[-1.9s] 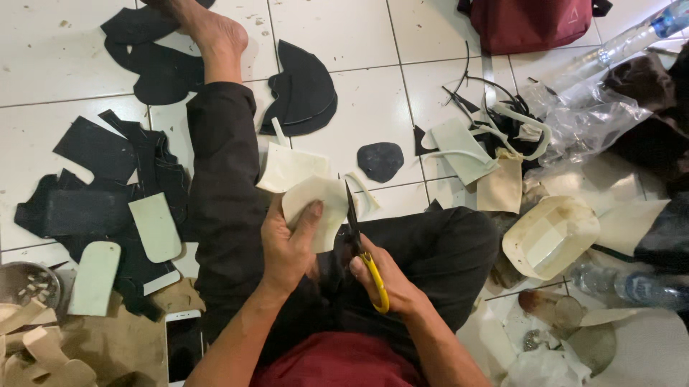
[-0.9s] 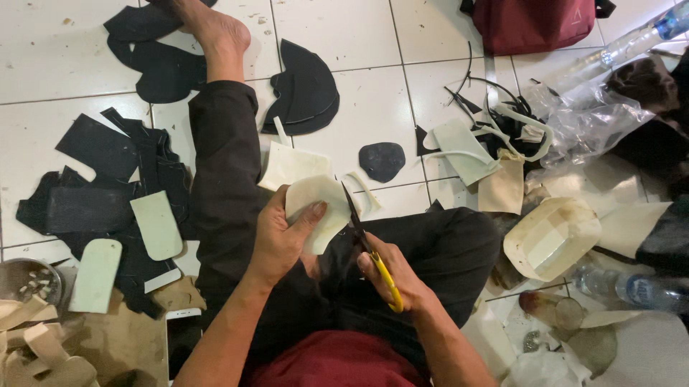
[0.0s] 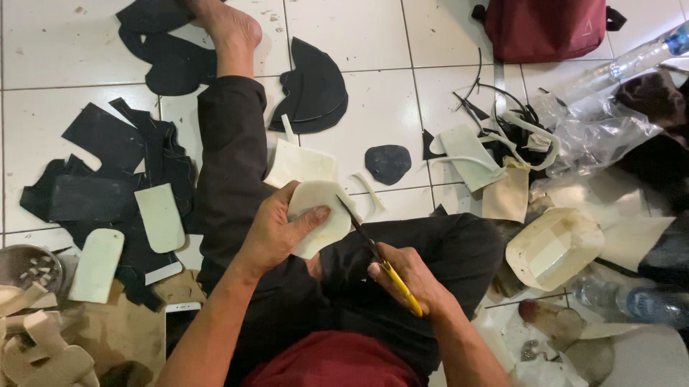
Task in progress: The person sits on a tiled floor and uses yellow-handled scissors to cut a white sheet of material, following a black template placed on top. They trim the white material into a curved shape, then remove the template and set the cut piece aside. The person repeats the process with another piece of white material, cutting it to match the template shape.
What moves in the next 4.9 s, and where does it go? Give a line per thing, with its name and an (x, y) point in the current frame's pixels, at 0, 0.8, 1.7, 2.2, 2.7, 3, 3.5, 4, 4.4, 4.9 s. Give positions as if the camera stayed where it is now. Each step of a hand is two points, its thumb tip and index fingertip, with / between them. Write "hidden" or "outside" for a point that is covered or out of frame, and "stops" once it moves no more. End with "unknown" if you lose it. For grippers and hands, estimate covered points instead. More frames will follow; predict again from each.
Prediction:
yellow-handled scissors: (377, 255) (367, 252) (380, 234) (369, 228) (356, 251) (355, 248) (359, 247) (364, 244) (365, 243) (361, 237)
rounded white foam piece: (321, 215) (329, 226) (331, 234) (329, 212) (316, 204) (316, 203) (314, 203) (322, 209) (316, 205) (319, 183)
left hand: (336, 208)/(325, 207) (346, 220)/(332, 219) (352, 224)/(339, 223) (339, 211)/(322, 195) (327, 202)/(315, 186) (326, 203)/(318, 190) (328, 202)/(319, 187) (334, 211)/(329, 195) (330, 217)/(324, 192) (333, 204)/(318, 190)
right hand: (373, 266)/(378, 275) (360, 261)/(355, 276) (361, 242)/(351, 253) (355, 233)/(344, 247) (356, 264)/(337, 249) (347, 263)/(337, 255) (351, 255)/(342, 264) (355, 253)/(342, 242) (356, 253)/(353, 261) (351, 240)/(340, 257)

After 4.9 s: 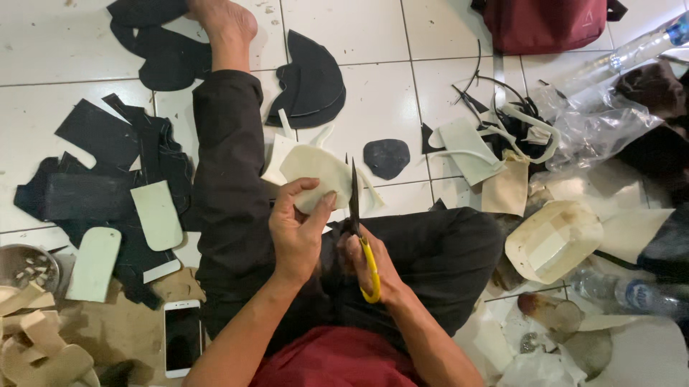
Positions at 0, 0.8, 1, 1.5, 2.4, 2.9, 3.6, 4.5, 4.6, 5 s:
yellow-handled scissors: (360, 232) (372, 238) (374, 238) (370, 243) (369, 236) (370, 227) (369, 230) (378, 234) (379, 235) (387, 241)
rounded white foam piece: (317, 177) (320, 176) (321, 177) (315, 179) (330, 196) (337, 202) (331, 208) (326, 213) (326, 214) (322, 221)
left hand: (331, 199)/(316, 184) (329, 198)/(318, 177) (327, 200)/(318, 177) (318, 192)/(311, 167) (336, 209)/(334, 185) (344, 213)/(342, 184) (341, 217)/(346, 191) (330, 222)/(344, 197) (330, 225)/(344, 197) (325, 233)/(341, 212)
right hand: (350, 235)/(338, 253) (365, 246)/(368, 255) (370, 248)/(372, 258) (360, 255)/(364, 264) (362, 241)/(361, 254) (361, 239)/(356, 236) (363, 243)/(355, 235) (371, 243)/(372, 247) (373, 244)/(377, 250) (378, 251)/(390, 253)

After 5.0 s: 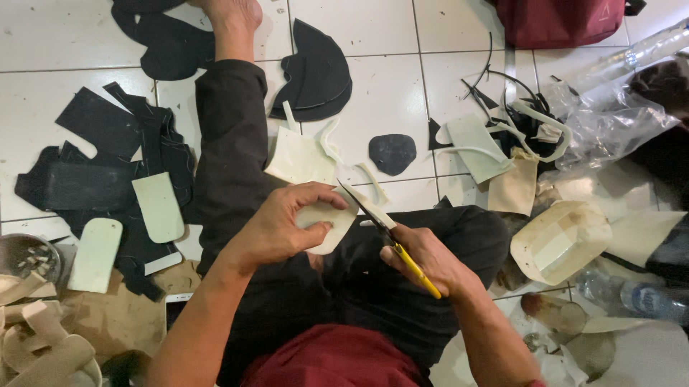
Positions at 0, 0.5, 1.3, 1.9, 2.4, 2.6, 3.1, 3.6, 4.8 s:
yellow-handled scissors: (392, 241) (392, 245) (446, 181) (451, 163) (359, 227) (348, 238) (354, 239) (355, 238) (368, 240)
rounded white foam piece: (326, 219) (324, 222) (300, 174) (303, 171) (311, 198) (310, 195) (317, 194) (318, 201) (310, 213)
left hand: (329, 232)/(346, 210) (326, 235)/(345, 216) (299, 181)/(288, 159) (298, 186)/(294, 163) (320, 194)/(314, 173) (313, 189)/(290, 148) (321, 193)/(312, 165) (325, 198)/(322, 174) (316, 210)/(317, 197)
right hand: (383, 251)/(395, 253) (386, 255)/(400, 260) (438, 180)/(424, 195) (430, 166)/(438, 184) (352, 235)/(342, 241) (337, 242)/(315, 240) (350, 244)/(333, 239) (345, 245)/(338, 246) (356, 247)/(364, 256)

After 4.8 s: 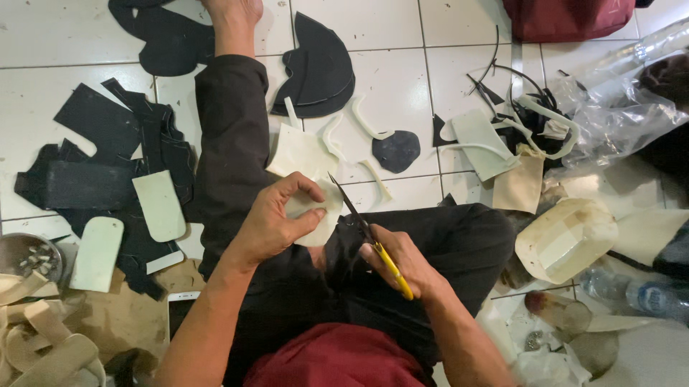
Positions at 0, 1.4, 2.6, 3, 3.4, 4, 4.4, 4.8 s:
yellow-handled scissors: (372, 240) (444, 160) stops
rounded white foam piece: (314, 213) (278, 169) (368, 212) (370, 201) (370, 201) (373, 201) (368, 195) (381, 188)
small rounded black template: (396, 151) (396, 151) (396, 151) (396, 151) (365, 112) (332, 99) stops
bunch of thin white offcut strips: (351, 140) (351, 140) (366, 132) (365, 141) (360, 135) (360, 138) (625, 106) (534, 99)
left hand: (320, 211)/(321, 197) (207, 156)/(265, 146) (362, 170)/(367, 129) (348, 168)/(362, 138) (361, 130)/(351, 125) (380, 139)/(379, 129) (629, 166)/(624, 93) (363, 108)/(361, 97)
right hand: (360, 246)/(368, 255) (436, 174)/(445, 175) (376, 199)/(381, 207) (377, 190)/(383, 198) (378, 190)/(381, 197) (381, 187)/(377, 192) (380, 185)/(381, 191) (393, 169)/(389, 179)

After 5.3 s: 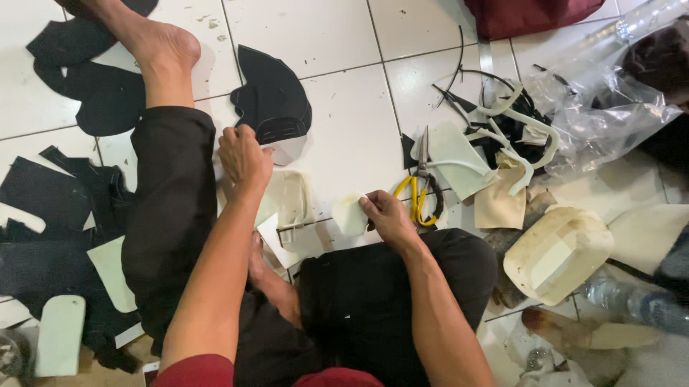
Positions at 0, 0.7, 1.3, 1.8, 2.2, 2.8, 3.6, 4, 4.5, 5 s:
rounded white foam piece: (349, 214) (380, 208) (377, 256) (429, 206) (388, 258) (344, 318) (334, 324) (323, 332) (352, 289) (304, 287)
small rounded black template: (281, 141) (309, 241) (294, 262) (305, 279) (305, 271) (324, 288) (309, 301) (310, 297) (273, 274) (290, 271)
left hand: (269, 149)/(252, 140) (284, 223)/(292, 214) (287, 258)/(271, 221) (286, 262)/(282, 253) (286, 257)/(284, 246) (307, 286)/(281, 256) (256, 262)/(256, 261) (262, 288)/(266, 248) (254, 267)/(258, 246) (259, 269)/(275, 255)
right hand: (364, 200)/(363, 202) (396, 195)/(389, 193) (391, 249)/(387, 240) (449, 211)/(451, 209) (408, 253)/(409, 232) (346, 282)/(337, 271) (334, 292)/(328, 291) (333, 289)/(325, 286) (373, 276)/(369, 259) (332, 279)/(337, 266)

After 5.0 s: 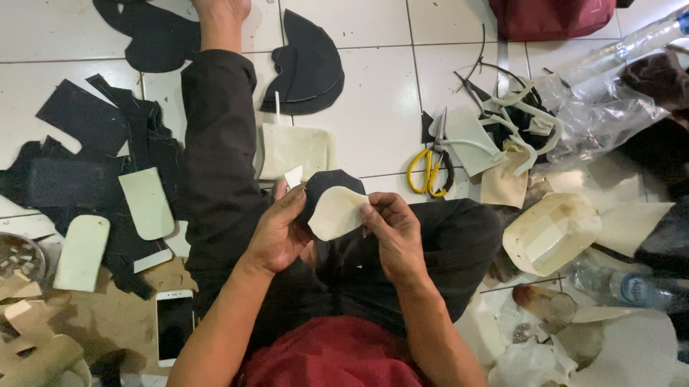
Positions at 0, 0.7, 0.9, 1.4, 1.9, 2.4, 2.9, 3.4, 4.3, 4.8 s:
rounded white foam piece: (337, 213) (337, 209) (339, 208) (326, 205) (331, 214) (337, 219) (332, 211) (329, 209) (336, 199) (334, 199)
left hand: (298, 193)/(311, 185) (304, 191)/(315, 187) (308, 194)/(318, 189) (311, 199)/(312, 180) (300, 194)/(314, 183) (303, 194)/(316, 179) (299, 193)/(312, 180) (320, 205)/(317, 178) (297, 184)/(317, 182) (302, 195)/(313, 193)
right hand: (364, 205)/(367, 199) (365, 201)/(367, 194) (363, 201)/(366, 194) (374, 206)/(367, 204) (359, 212)/(361, 219) (362, 214)/(360, 218) (359, 210)/(359, 215) (372, 203)/(360, 209) (361, 212)/(374, 193) (358, 215)/(367, 194)

